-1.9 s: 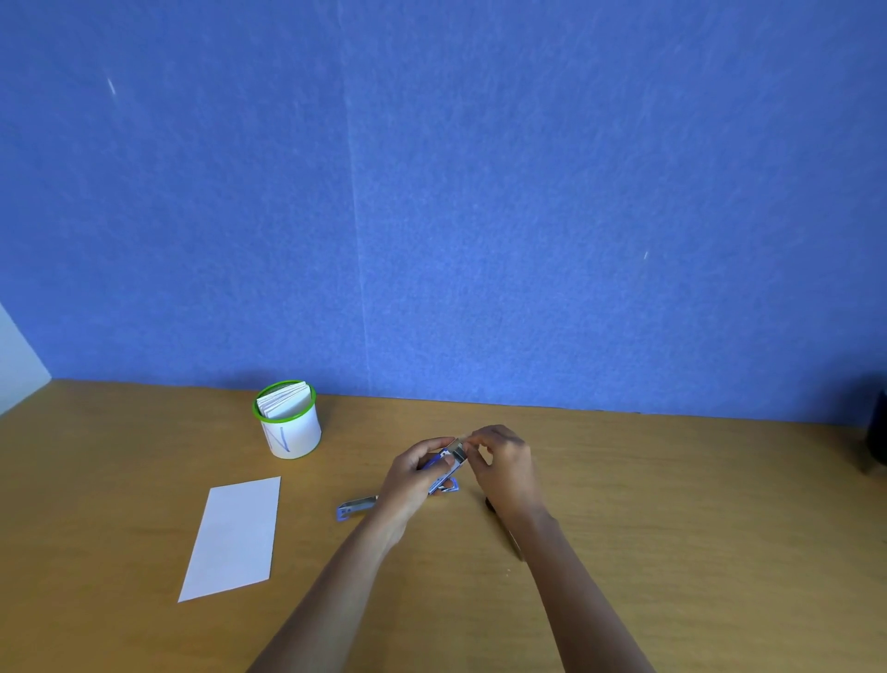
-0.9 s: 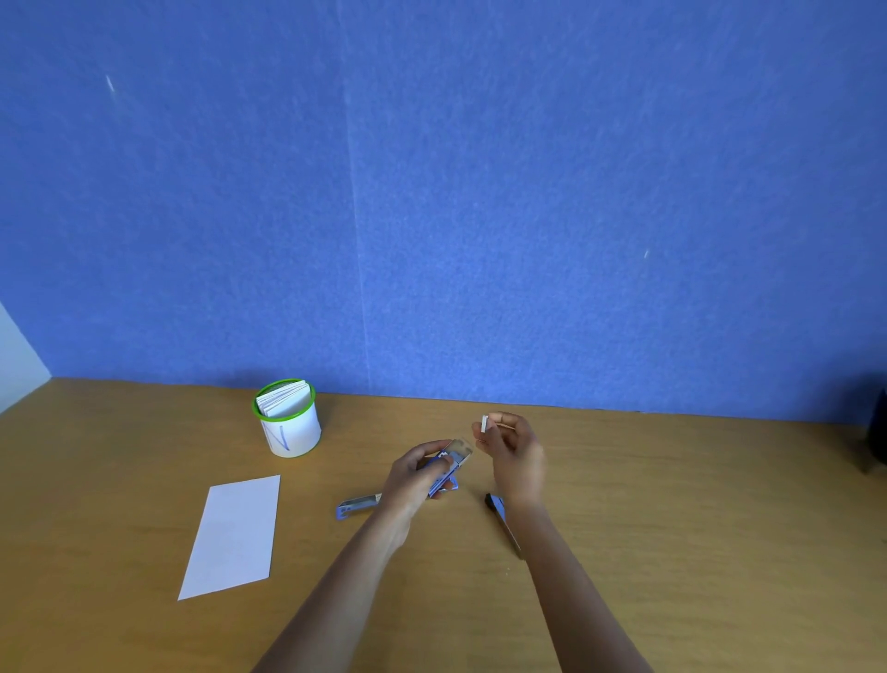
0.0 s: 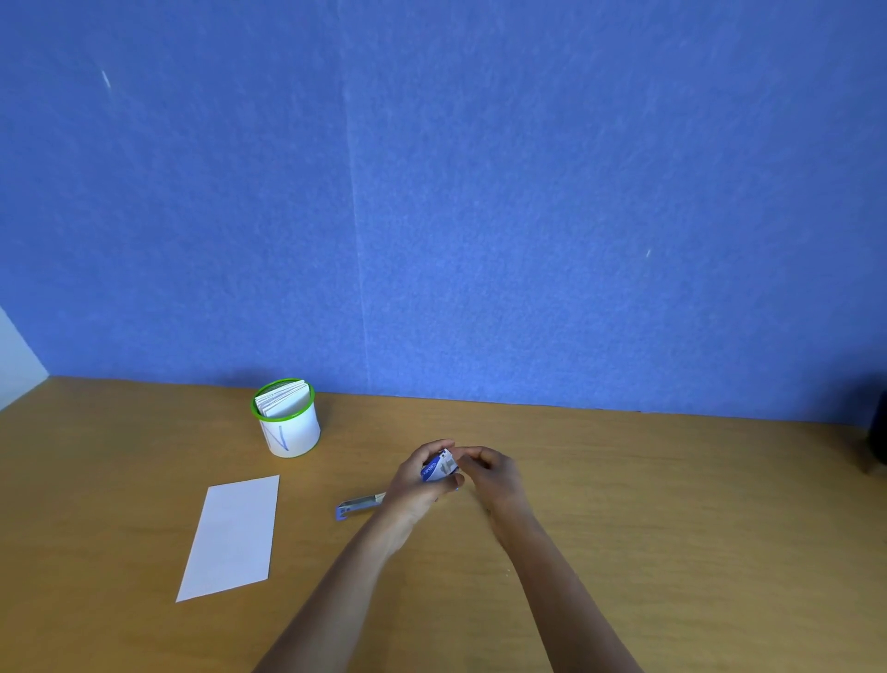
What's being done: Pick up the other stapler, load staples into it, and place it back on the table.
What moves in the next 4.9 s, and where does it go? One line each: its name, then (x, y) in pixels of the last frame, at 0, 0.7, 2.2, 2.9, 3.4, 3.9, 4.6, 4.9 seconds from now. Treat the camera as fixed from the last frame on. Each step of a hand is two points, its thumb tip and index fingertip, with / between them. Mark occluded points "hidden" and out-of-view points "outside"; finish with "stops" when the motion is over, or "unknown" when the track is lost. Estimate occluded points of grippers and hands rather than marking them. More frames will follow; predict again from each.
small blue staple box: (439, 466) (448, 473) (535, 448) (540, 454) stops
metal stapler with blue tip: (377, 500) (377, 500) (404, 487) (419, 464) stops
left hand: (464, 481)/(456, 444) (474, 524)/(457, 441) (422, 485)/(424, 473) (435, 465)/(435, 448) (438, 466)/(443, 449) (436, 463)/(439, 462) (442, 462)/(438, 449) (443, 463)/(442, 450)
right hand: (456, 452)/(448, 454) (435, 487)/(447, 469) (557, 460)/(559, 458) (463, 439)/(459, 437) (452, 445)/(448, 446) (438, 449)/(428, 450) (466, 446)/(462, 439) (463, 445)/(454, 433)

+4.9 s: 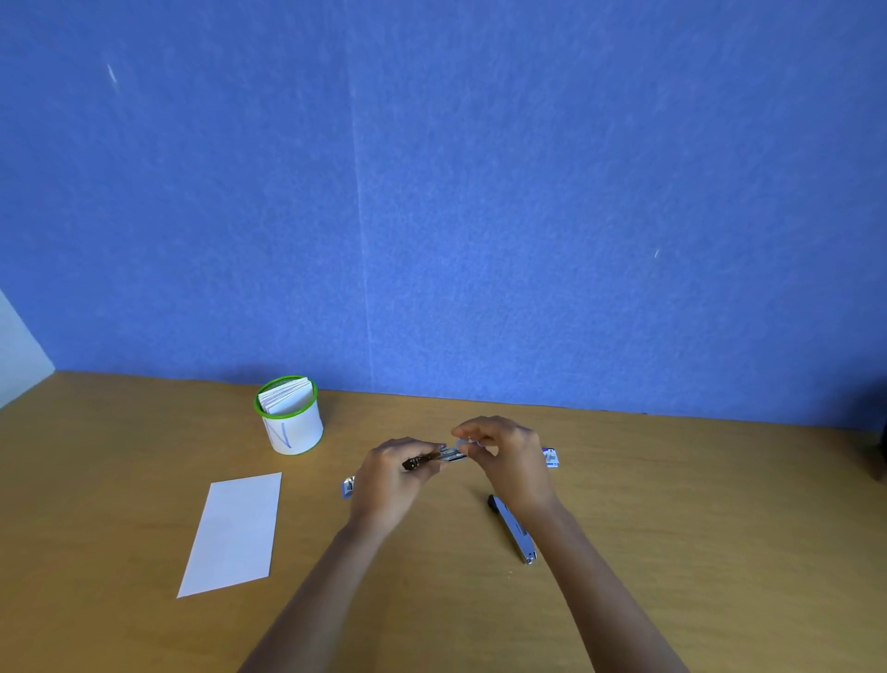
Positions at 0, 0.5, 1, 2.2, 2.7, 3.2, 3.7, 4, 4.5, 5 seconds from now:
metal stapler with blue tip: (421, 461) (422, 457) (434, 463) (428, 445) (459, 443) (459, 442) (460, 444) (457, 450) (460, 465) (540, 476)
left hand: (445, 463)/(445, 450) (449, 462)/(449, 450) (444, 451)/(440, 452) (438, 456)/(437, 434) (443, 454)/(448, 437) (446, 468)/(455, 458) (452, 463)/(453, 454) (453, 467)/(452, 461) (456, 466)/(455, 475) (305, 492)/(313, 470)
right hand: (466, 445)/(457, 433) (454, 450)/(446, 439) (448, 465)/(447, 459) (469, 443)/(468, 418) (464, 433)/(474, 425) (463, 438)/(471, 417) (464, 425)/(450, 425) (470, 426)/(451, 423) (480, 426)/(450, 437) (536, 474)/(533, 481)

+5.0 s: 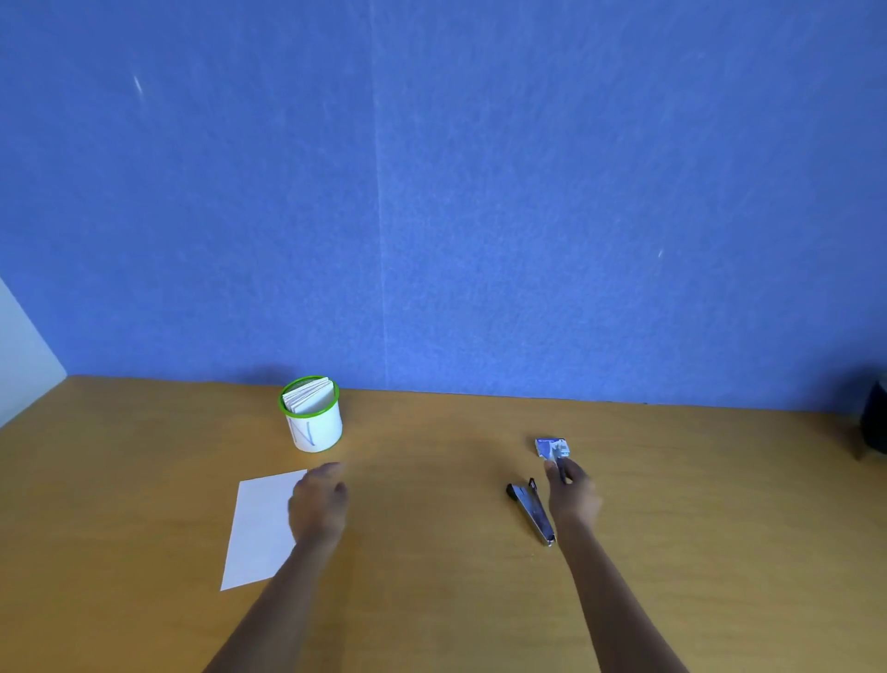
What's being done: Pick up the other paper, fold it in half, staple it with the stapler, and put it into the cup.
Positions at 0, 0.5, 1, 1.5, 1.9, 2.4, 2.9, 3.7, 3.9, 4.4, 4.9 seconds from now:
metal stapler with blue tip: (561, 465) (568, 501) (565, 504) (568, 516) stops
white sheet of paper: (266, 527) (270, 512) (295, 507) (386, 422) (417, 432) (417, 419) (424, 402) (430, 419) (431, 420) (445, 427) (454, 418)
left hand: (335, 487)/(340, 466) (301, 513)/(240, 509) (312, 499)/(279, 492) (390, 417)/(382, 406) (392, 430)/(385, 423) (405, 417)/(406, 400) (415, 411)/(423, 401) (409, 401)/(422, 394) (414, 397)/(424, 392) (412, 403)/(419, 413) (416, 408)/(409, 398)
right hand: (553, 463)/(549, 470) (571, 509)/(586, 498) (567, 515)/(587, 499) (448, 447)/(451, 444) (456, 443)/(451, 427) (435, 426)/(449, 388) (408, 444)/(412, 399) (459, 400)/(443, 395) (459, 403)/(449, 392) (467, 415)/(456, 398) (454, 422)/(459, 403)

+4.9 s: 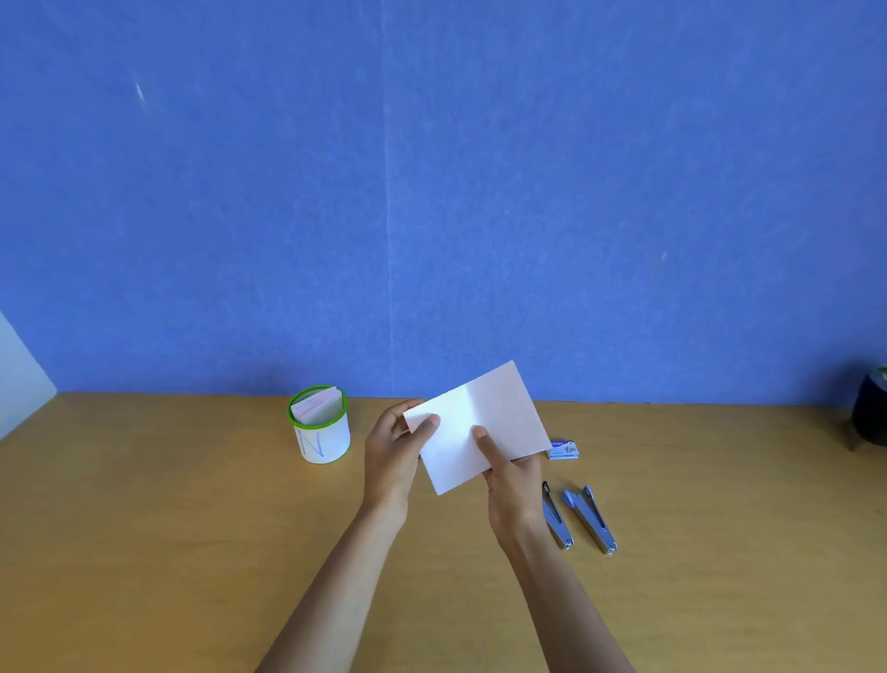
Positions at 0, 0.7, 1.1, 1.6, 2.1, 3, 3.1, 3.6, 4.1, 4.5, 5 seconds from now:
white sheet of paper: (478, 426) (461, 434) (453, 431) (440, 435) (443, 437) (437, 442) (435, 441) (441, 439) (441, 436) (444, 433) (454, 443)
left hand: (436, 417)/(428, 406) (422, 400)/(426, 397) (422, 398)/(421, 386) (418, 395)/(413, 390) (425, 396)/(420, 388) (429, 395)/(427, 388) (426, 393)/(424, 384) (426, 396)/(423, 388) (423, 397)/(424, 395) (418, 396)/(420, 392) (444, 402)/(445, 392)
right hand: (475, 429)/(479, 411) (482, 439)/(467, 409) (476, 447)/(466, 399) (462, 404)/(457, 386) (464, 403)/(468, 383) (468, 406)/(474, 402) (468, 404)/(472, 394) (470, 405)/(471, 399) (479, 403)/(475, 395) (477, 405)/(466, 403) (474, 401)/(466, 396)

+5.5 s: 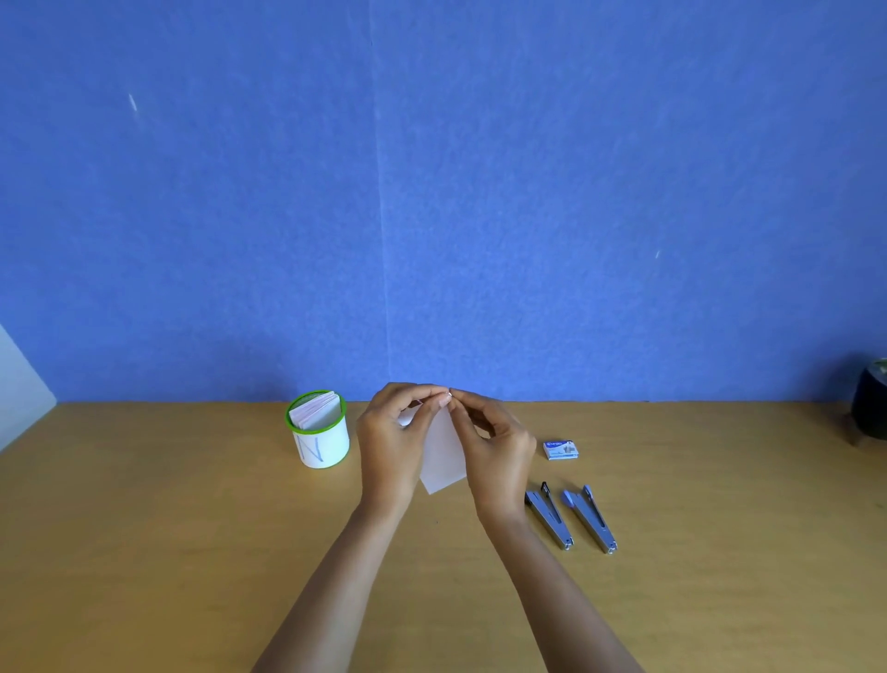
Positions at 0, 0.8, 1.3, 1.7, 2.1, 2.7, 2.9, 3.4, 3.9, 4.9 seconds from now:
white sheet of paper: (441, 451) (424, 430) (435, 437) (461, 425) (457, 429) (463, 434) (464, 436) (463, 436) (450, 432) (465, 435)
left hand: (443, 396)/(448, 393) (398, 375)/(405, 376) (450, 425)/(464, 425) (436, 397)/(441, 425) (434, 398)/(427, 430) (440, 400)/(439, 424) (440, 399)/(439, 423) (446, 397)/(439, 424) (439, 392)/(440, 405) (448, 394)/(448, 424)
right hand: (453, 403)/(451, 395) (489, 447)/(484, 447) (459, 403)/(451, 399) (492, 394)/(482, 389) (475, 390)/(470, 385) (466, 393)/(475, 379) (471, 390)/(480, 385) (478, 391)/(481, 386) (474, 402)/(486, 396) (495, 391)/(494, 377)

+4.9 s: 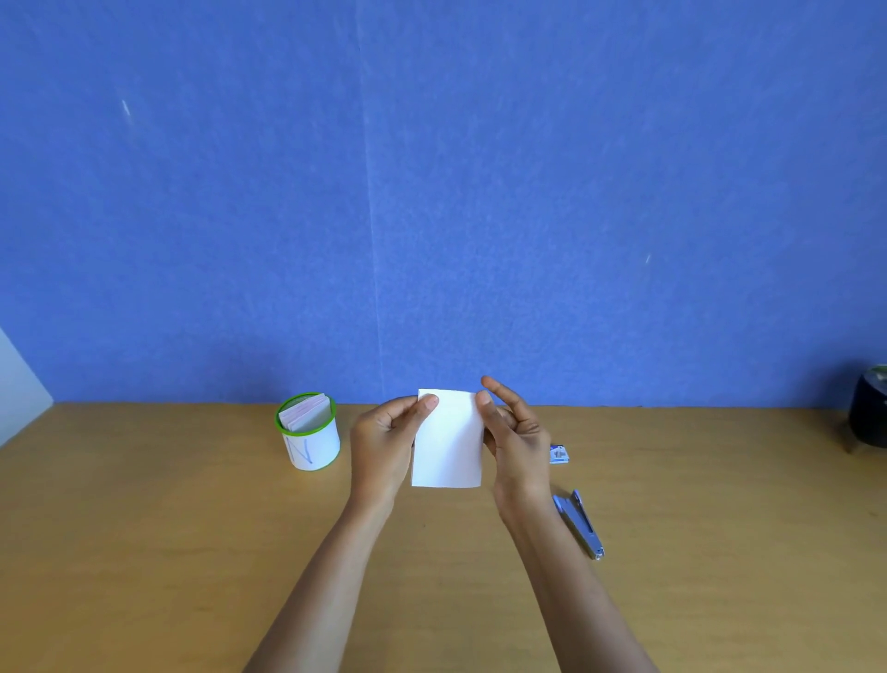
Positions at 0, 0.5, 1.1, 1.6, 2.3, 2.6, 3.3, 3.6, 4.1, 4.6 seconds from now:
metal stapler with blue tip: (579, 525) (579, 525) (579, 525) (579, 525) (579, 525) (579, 525) (579, 525) (568, 512) (536, 475) (498, 448)
white sheet of paper: (448, 438) (462, 443) (480, 447) (485, 406) (483, 398) (478, 397) (469, 394) (459, 391) (458, 391) (485, 400)
left hand: (432, 397)/(430, 427) (442, 390)/(444, 388) (481, 393)/(491, 394) (476, 416)/(469, 410) (468, 411)/(465, 404) (464, 410)/(461, 404) (446, 398)/(450, 412) (437, 395)/(446, 405) (437, 398)/(443, 397) (462, 404)/(465, 413)
right hand: (479, 395)/(479, 381) (495, 405)/(484, 400) (497, 423)/(493, 411) (508, 402)/(509, 402) (523, 406)/(496, 395) (513, 408)/(513, 391) (538, 437)/(536, 424) (566, 506)/(583, 487) (529, 467)/(520, 456) (498, 421)/(475, 427)

